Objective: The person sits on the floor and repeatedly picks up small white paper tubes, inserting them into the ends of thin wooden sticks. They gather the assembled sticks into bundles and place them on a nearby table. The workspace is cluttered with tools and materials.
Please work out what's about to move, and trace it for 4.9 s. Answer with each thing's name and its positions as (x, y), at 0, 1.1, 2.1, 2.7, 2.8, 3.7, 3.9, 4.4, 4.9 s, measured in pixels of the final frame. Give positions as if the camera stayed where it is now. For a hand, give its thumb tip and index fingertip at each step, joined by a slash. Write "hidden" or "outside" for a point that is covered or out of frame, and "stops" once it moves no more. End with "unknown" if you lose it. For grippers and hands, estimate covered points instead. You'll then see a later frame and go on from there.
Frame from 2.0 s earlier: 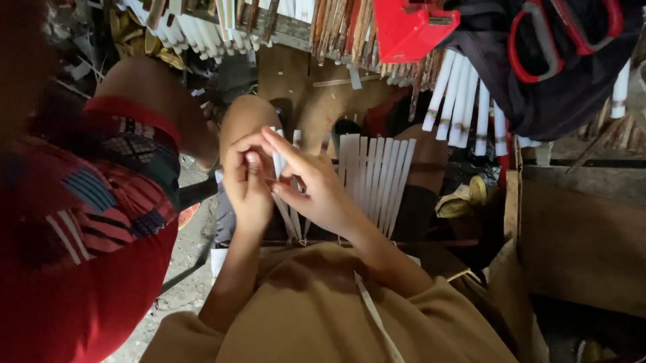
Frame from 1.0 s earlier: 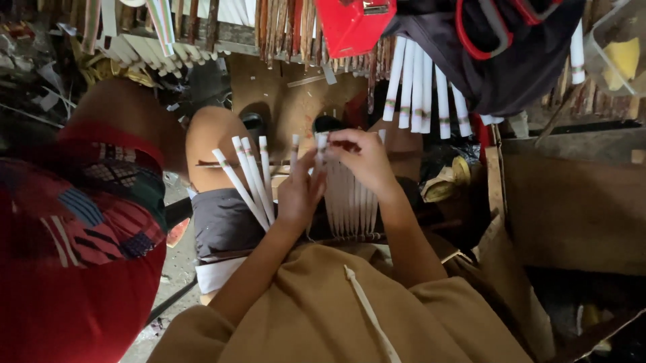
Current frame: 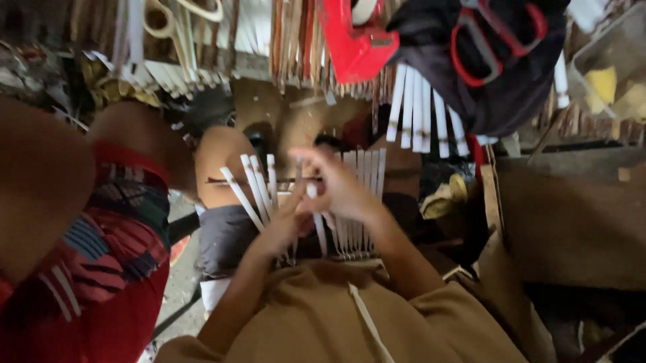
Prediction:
white taper candle: hidden hidden hidden hidden hidden (333, 188) (335, 198) (320, 222) (317, 232)
small paper label strip: hidden hidden hidden (303, 162) (339, 147) (341, 159) (343, 167) (322, 184) hidden
left hand: (311, 208)/(314, 174) (240, 195)/(248, 190) (235, 181)/(250, 152) (272, 177)/(277, 167) (302, 191)/(299, 188) (334, 188)/(331, 168) (341, 189)/(338, 179) (335, 207)/(326, 190) (301, 182)/(297, 176)
right hand: (294, 202)/(296, 152) (366, 25)/outside (263, 209)/(271, 221) (310, 170)/(314, 175) (342, 161)/(339, 169) (337, 170)/(343, 163) (342, 173)/(346, 160) (330, 184)/(339, 183) (292, 209)/(310, 135)

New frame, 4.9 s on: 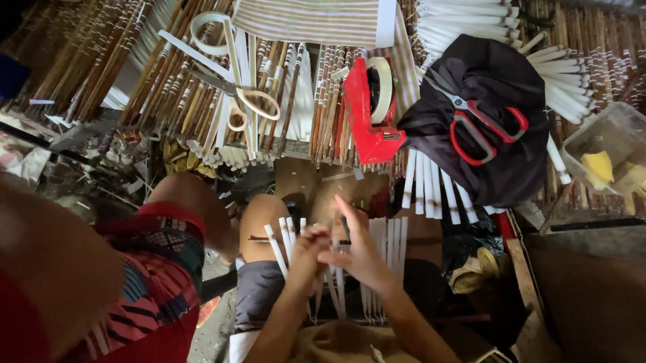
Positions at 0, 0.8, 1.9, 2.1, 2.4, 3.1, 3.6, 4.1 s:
white taper candle: hidden hidden (357, 250) (349, 265) (345, 273) (331, 279) stops
left hand: (328, 239)/(325, 233) (301, 227)/(317, 227) (366, 248)/(364, 233) (368, 243)/(358, 231) (361, 255)/(355, 240) (317, 231)/(322, 238) (325, 236)/(329, 241) (329, 237)/(335, 240)
right hand: (319, 256)/(337, 197) (323, 241)/(325, 235) (367, 230)/(370, 222) (356, 235)/(360, 229) (354, 239)/(351, 232) (395, 121)/(392, 118) (387, 146)/(400, 159) (386, 117)/(420, 78)

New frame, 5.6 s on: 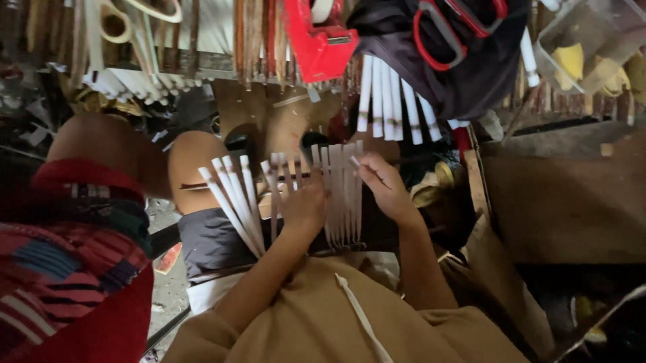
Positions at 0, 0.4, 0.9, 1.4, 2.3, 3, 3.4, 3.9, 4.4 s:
white taper candle: (317, 182) (320, 186) (314, 210) (310, 214) (282, 223) hidden hidden hidden hidden
white taper candle: hidden hidden hidden hidden hidden (330, 186) (329, 190) (310, 215) (319, 216)
small paper label strip: (355, 161) (333, 160) (318, 172) hidden hidden hidden hidden hidden hidden
small paper label strip: hidden hidden hidden hidden (264, 189) (347, 160) (338, 166) (311, 186) hidden
left hand: (325, 195)/(315, 169) (324, 184)/(319, 162) (332, 185)/(318, 170) (309, 189)/(318, 177) (239, 176)/(267, 165) (322, 187)/(330, 160) (332, 186)/(335, 174) (328, 209)/(319, 186) (310, 185)/(317, 184)
right hand: (360, 168)/(354, 172) (337, 160)/(342, 156) (320, 175)/(325, 170) (307, 184)/(316, 146) (273, 193)/(274, 143) (351, 161)/(355, 155) (338, 169)/(343, 167) (319, 183)/(321, 176) (300, 153)/(308, 115)

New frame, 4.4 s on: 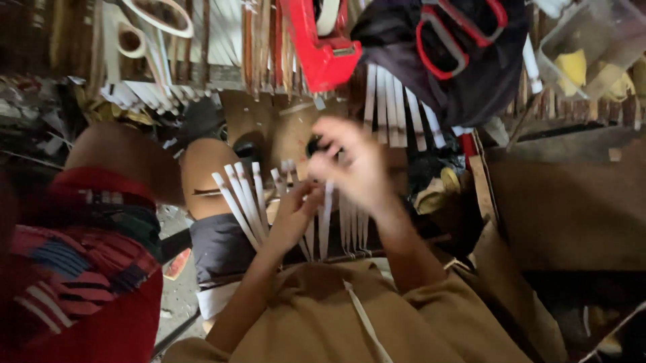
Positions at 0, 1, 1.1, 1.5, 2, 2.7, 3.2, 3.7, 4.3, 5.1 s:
white taper candle: hidden hidden hidden hidden hidden hidden hidden (346, 193) (350, 197) (335, 220)
small paper label strip: hidden hidden hidden hidden hidden hidden (278, 185) (377, 169) (358, 171) hidden
left hand: (317, 190)/(325, 189) (306, 189)/(312, 192) (304, 191)/(309, 193) (257, 177)/(256, 171) (235, 183)/(236, 181) (226, 178)/(228, 150) (256, 175)/(276, 173) (344, 206)/(340, 160) (353, 188)/(353, 179) (340, 200)/(350, 183)
right hand: (309, 158)/(317, 121) (328, 18)/outside (333, 18)/outside (346, 60)/(400, 16) (354, 46)/outside (273, 215)/(280, 228) (282, 190)/(283, 194) (383, 166)/(382, 168) (349, 174)/(359, 168) (312, 210)/(328, 137)

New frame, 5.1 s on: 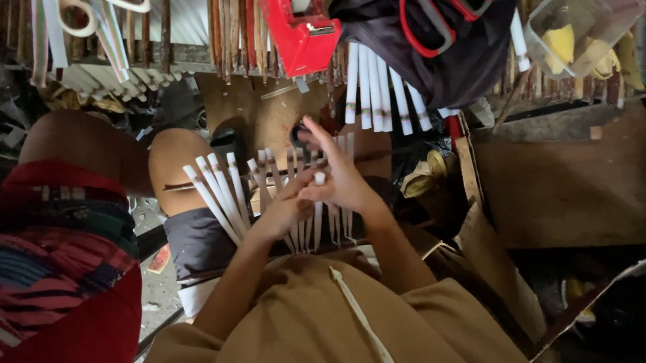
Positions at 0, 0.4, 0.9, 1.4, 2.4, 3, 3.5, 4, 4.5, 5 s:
white taper candle: hidden hidden hidden (337, 183) (313, 205) (320, 207) (320, 207) (320, 207) hidden hidden
small paper label strip: hidden hidden (284, 168) (361, 152) (314, 173) hidden hidden hidden hidden hidden
left hand: (323, 191)/(333, 173) (241, 162)/(244, 134) (255, 160)/(275, 152) (330, 191)/(329, 147) (330, 192)/(323, 172) (277, 157)/(283, 174) (284, 165)/(277, 184) (289, 167)/(282, 187) (240, 146)/(239, 131) (216, 152)/(233, 140)
right hand: (293, 203)/(307, 124) (270, 198)/(285, 134) (292, 171)/(289, 159) (366, 153)/(368, 149) (323, 172)/(325, 167) (318, 84)/(323, 56) (306, 22)/(331, 62) outside (278, 155)/(270, 152) (248, 184)/(269, 186)

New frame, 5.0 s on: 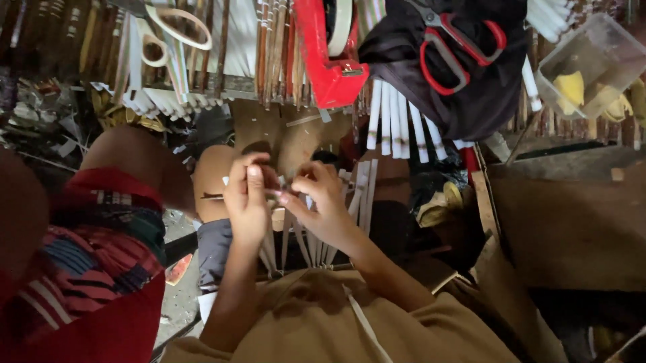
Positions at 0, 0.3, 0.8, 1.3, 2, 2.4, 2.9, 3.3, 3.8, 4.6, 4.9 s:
white taper candle: hidden hidden (350, 202) (354, 204) (337, 225) hidden hidden hidden hidden hidden hidden
small paper label strip: (276, 193) (331, 178) (379, 183) (365, 179) hidden hidden hidden hidden hidden hidden hidden
left hand: (251, 166)/(267, 157) (302, 172)/(315, 184) (339, 206)/(344, 179) (359, 200)/(361, 184) (343, 204)/(348, 188) (314, 186)/(309, 172) (299, 176)/(309, 161) (296, 173)/(314, 178) (349, 203)/(362, 175) (368, 192)/(359, 178) (374, 192)/(359, 176)
right hand: (276, 196)/(294, 200) (336, 183)/(343, 181) (385, 184)/(385, 186) (362, 182)/(364, 184) (338, 197)/(347, 178) (310, 183)/(313, 150) (300, 201)/(308, 150) (312, 192)/(312, 162) (397, 176)/(387, 174) (376, 178)/(378, 174) (360, 182)/(366, 176)

